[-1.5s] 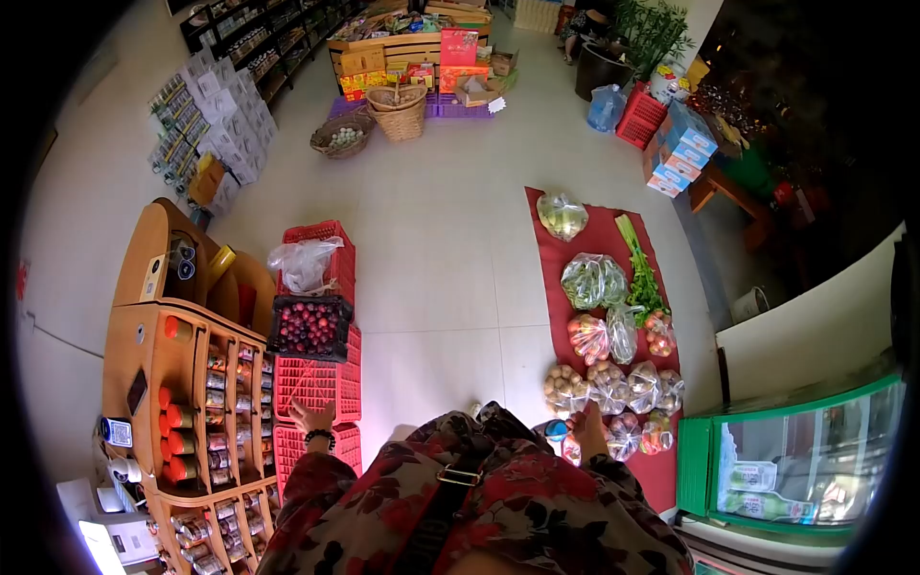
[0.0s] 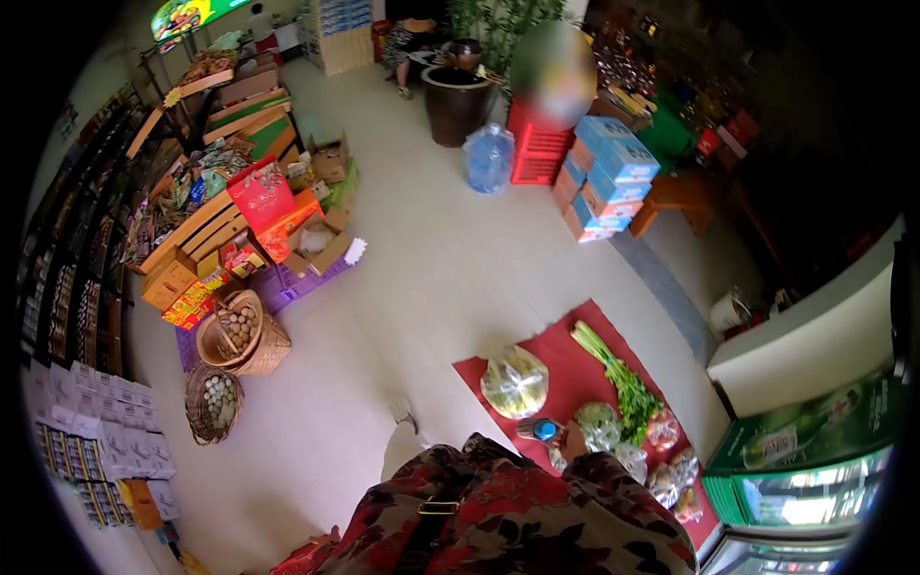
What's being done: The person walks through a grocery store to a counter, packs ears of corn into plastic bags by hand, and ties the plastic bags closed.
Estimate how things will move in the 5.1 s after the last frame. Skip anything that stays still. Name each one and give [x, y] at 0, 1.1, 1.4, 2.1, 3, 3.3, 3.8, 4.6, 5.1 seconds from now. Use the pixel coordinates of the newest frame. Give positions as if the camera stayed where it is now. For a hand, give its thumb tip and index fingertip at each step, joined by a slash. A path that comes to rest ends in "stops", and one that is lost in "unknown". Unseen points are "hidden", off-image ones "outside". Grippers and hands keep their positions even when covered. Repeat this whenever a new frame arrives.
clear bottle with blue cap and strap: [538, 430] [469, 212] [455, 173] [351, 114] [366, 108] [371, 107] [406, 91] [504, 95] [579, 103]
left hand: [352, 519]/[321, 524] [310, 295]/[286, 307] [307, 261]/[287, 275] [354, 110]/[334, 103] [352, 98]/[352, 97] [370, 85]/[372, 85] [404, 71]/[406, 69] [508, 74]/[507, 75] [586, 82]/[585, 83]
right hand: [569, 418]/[565, 430] [488, 226]/[490, 232] [455, 148]/[455, 153] [346, 77]/[345, 82] [352, 70]/[352, 75] [384, 65]/[386, 69] [415, 72]/[419, 76] [503, 128]/[506, 136] [553, 157]/[552, 163]

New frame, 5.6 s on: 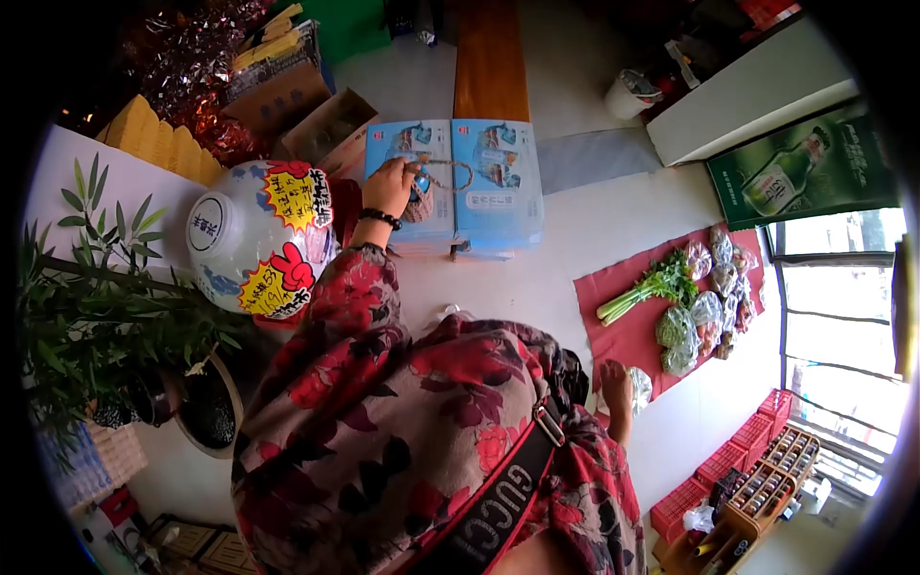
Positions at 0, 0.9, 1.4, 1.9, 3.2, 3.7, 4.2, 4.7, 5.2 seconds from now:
left hand: [414, 165]/[405, 164] [396, 289]/[349, 252] [453, 440]/[409, 457] [477, 509]/[466, 530] [359, 566]/[372, 574] outside [252, 567]/[266, 570] [209, 558]/[221, 561] [170, 546]/[176, 550]
right hand: [603, 364]/[608, 362] [578, 296]/[581, 294] [513, 298]/[513, 288] [484, 372]/[482, 354] [244, 502]/[235, 481] [204, 520]/[200, 497] [165, 491]/[159, 474] [154, 502]/[147, 488] [136, 484]/[132, 469]

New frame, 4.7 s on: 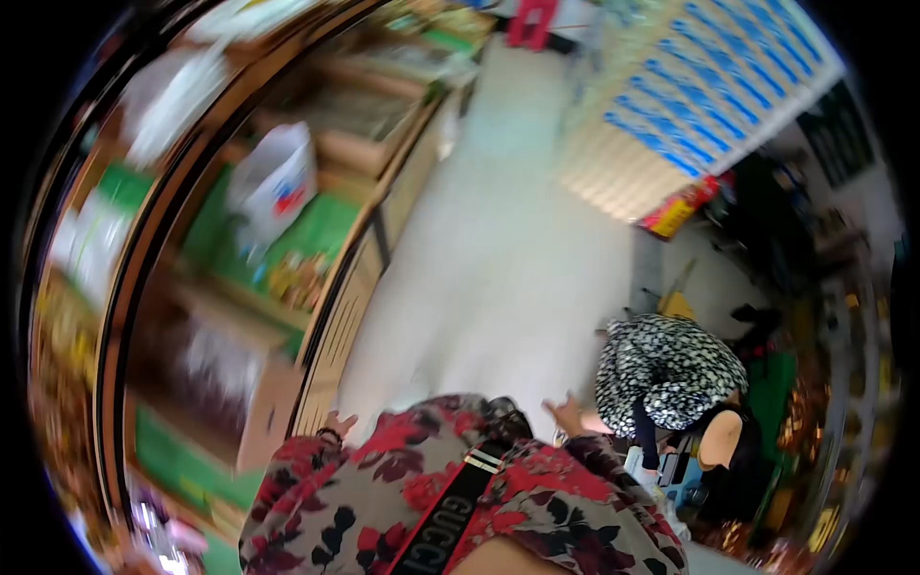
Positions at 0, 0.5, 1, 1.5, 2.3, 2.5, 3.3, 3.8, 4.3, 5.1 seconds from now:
left hand: [358, 415]/[338, 409] [436, 207]/[418, 197] [493, 96]/[479, 94] [522, 17]/[517, 17] [500, 0]/[494, 2] outside outside outside outside outside
right hand: [541, 405]/[567, 393] [590, 321]/[608, 335] [588, 136]/[604, 138] [575, 112]/[582, 129] [567, 48]/[572, 56] [575, 50]/[581, 60] outside outside outside outside

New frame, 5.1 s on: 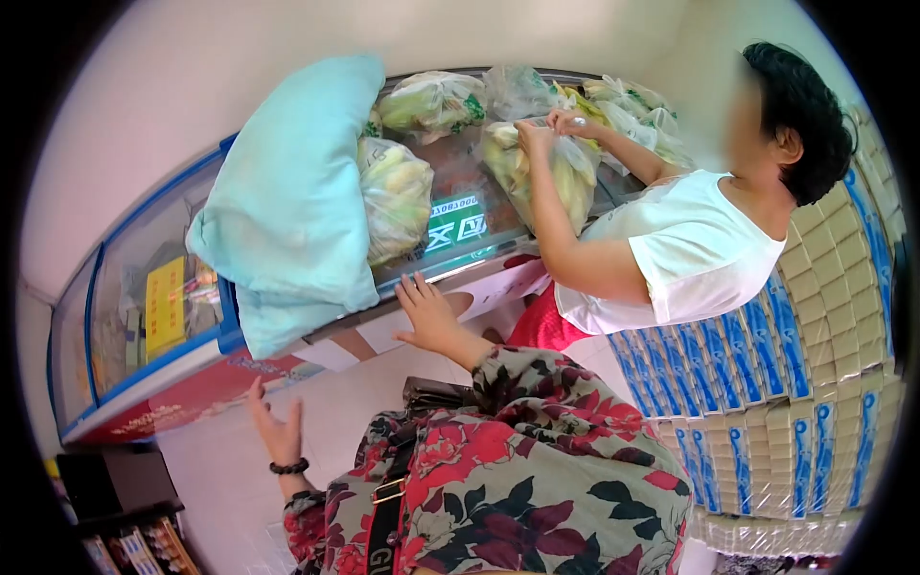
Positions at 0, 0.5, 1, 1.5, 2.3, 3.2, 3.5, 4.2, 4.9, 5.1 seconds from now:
light blue blanket: [292, 201] [292, 201] [283, 200] [274, 204] [247, 198] [222, 190] [201, 203] stops
large clear plastic bag of corn: [392, 197] [392, 197] [392, 197] [392, 197] [392, 197] [392, 197] [392, 197] [351, 233] [358, 241] [356, 240]
left hand: [296, 402]/[259, 378] [349, 312]/[343, 266] [241, 243]/[248, 235] [224, 248]/[237, 241] [261, 257]/[257, 250] [181, 256]/[179, 252] [198, 261]/[189, 249] [327, 236]/[322, 231] [311, 232]/[316, 223] [337, 236]/[330, 212]
right hand: [395, 335]/[400, 285] [388, 326]/[399, 284] [380, 316]/[401, 284] [388, 318]/[404, 285] [387, 326]/[405, 289] [390, 265]/[405, 253] [372, 212]/[379, 188] [343, 209]/[348, 202] [333, 206]/[338, 205] [295, 204]/[303, 203]

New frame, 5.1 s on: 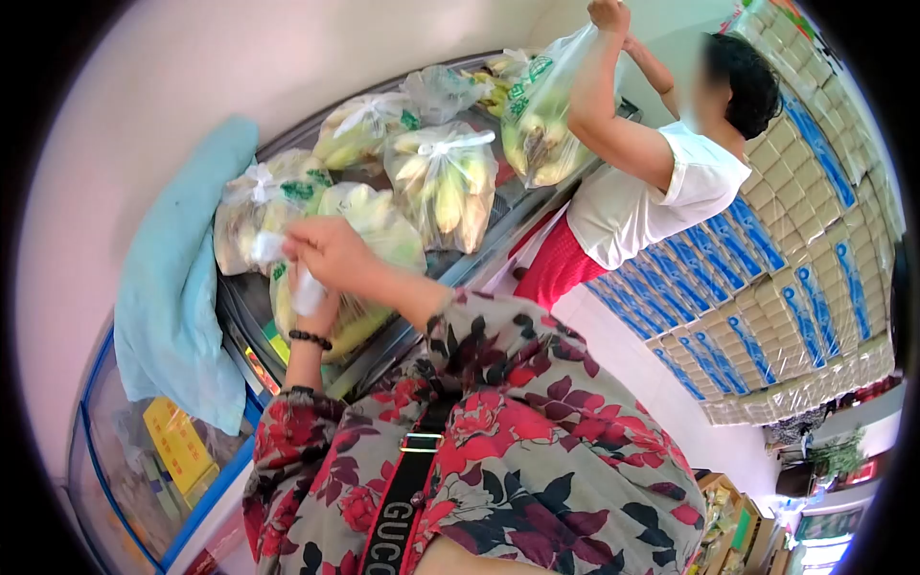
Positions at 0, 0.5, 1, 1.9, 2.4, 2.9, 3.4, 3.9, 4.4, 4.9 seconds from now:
large clear plastic bag of corn: [349, 266] [358, 272] [342, 286] [325, 292] [278, 312] [275, 331] [290, 340] [286, 338] [324, 309] [333, 308]
pale yellow ear of corn: hidden hidden hidden [306, 301] [306, 301] [293, 329] [362, 348] [332, 320] [335, 330] [335, 330]
left hand: [330, 270]/[313, 247] [319, 286]/[304, 290] [268, 305]/[254, 308] [269, 423]/[265, 430] [162, 426]/[162, 419] [210, 458]/[200, 402] [233, 459]/[212, 408] [233, 444]/[220, 392] [253, 385]/[240, 359] [329, 364]/[307, 342]
right hand: [292, 252]/[298, 249] [341, 287]/[339, 261] [398, 222]/[397, 219] [388, 245]/[376, 200] [400, 222]/[404, 194] [322, 346]/[291, 310] [398, 339]/[370, 318] [380, 310]/[352, 288] [293, 254]/[267, 230] [353, 271]/[339, 272]

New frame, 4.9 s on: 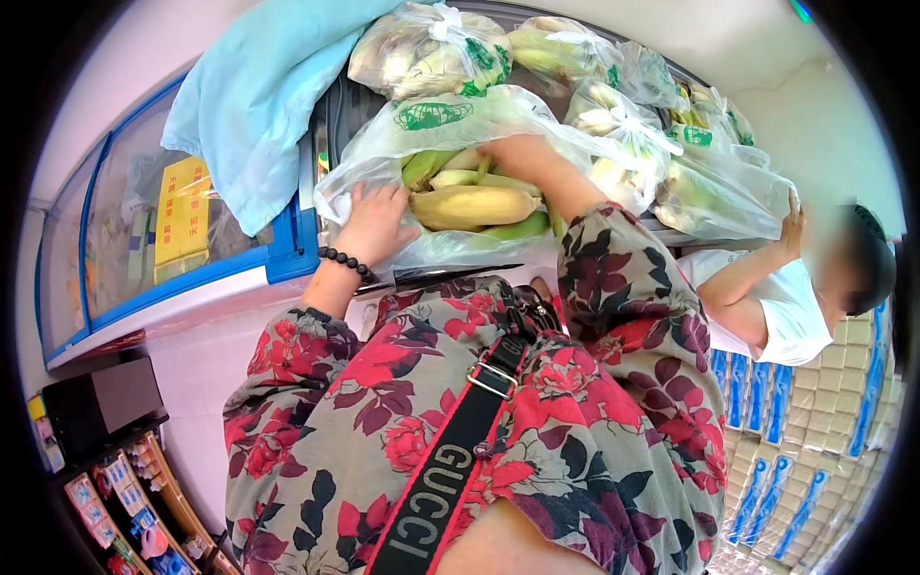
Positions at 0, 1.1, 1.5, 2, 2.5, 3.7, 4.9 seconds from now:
large clear plastic bag of corn: [460, 180] [481, 176] [483, 180] [473, 192] [476, 187] [485, 187] [458, 175]
pale yellow ear of corn: [474, 206] [484, 186] [504, 167] [497, 176] stops
green ear of corn: [515, 227] [515, 227] [515, 227] [494, 253] [521, 212] [496, 242] hidden
left hand: [411, 229]/[405, 192] [436, 157]/[415, 149] [460, 238]/[472, 195] [425, 290]/[435, 289] [425, 285]/[443, 280] [440, 284]/[460, 275] [332, 72]/[339, 72]
right hand: [502, 162]/[484, 152] [521, 204]/[520, 183] [546, 121]/[540, 138] [503, 263]/[490, 233] [512, 219]/[507, 195] [562, 208]/[571, 193] [469, 192]/[462, 157]

